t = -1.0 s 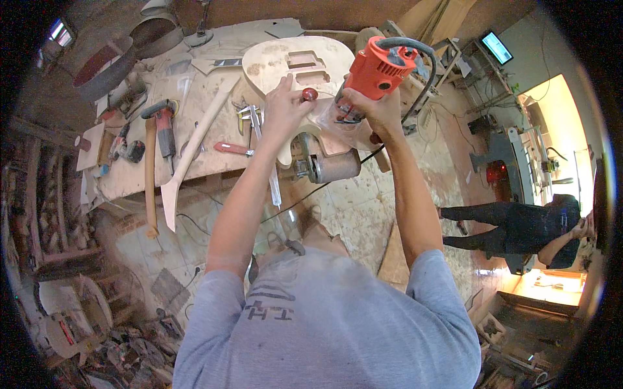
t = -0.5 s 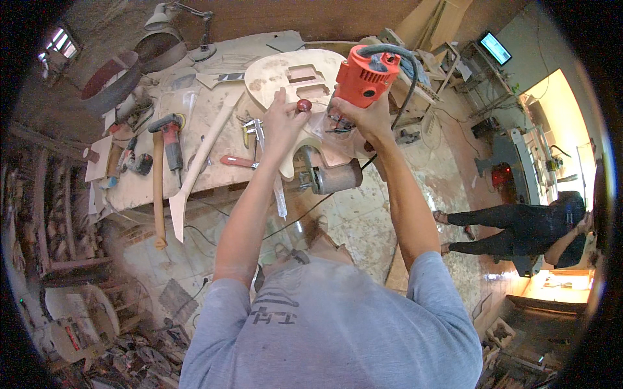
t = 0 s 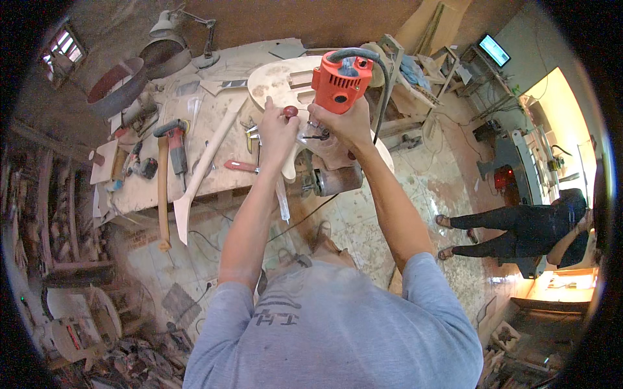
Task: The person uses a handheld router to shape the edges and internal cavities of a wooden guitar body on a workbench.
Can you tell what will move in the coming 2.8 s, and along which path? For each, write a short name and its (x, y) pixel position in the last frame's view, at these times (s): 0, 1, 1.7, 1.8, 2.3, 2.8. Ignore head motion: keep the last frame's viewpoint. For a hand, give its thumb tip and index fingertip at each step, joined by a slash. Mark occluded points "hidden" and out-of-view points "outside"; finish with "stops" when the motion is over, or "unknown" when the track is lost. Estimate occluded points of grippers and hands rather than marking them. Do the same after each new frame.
orange handheld router: (340, 88) (344, 88) (330, 92) (334, 92) (404, 88) (490, 187)
left hand: (295, 118)/(291, 112) (299, 124)/(295, 114) (289, 125)/(284, 117) (290, 126)/(284, 116) (303, 117)/(306, 89) (556, 251)/(557, 215)
right hand: (310, 107)/(323, 93) (320, 112)/(328, 98) (305, 113)/(316, 95) (309, 115)/(319, 97) (363, 104)/(377, 76) (390, 137)/(438, 109)

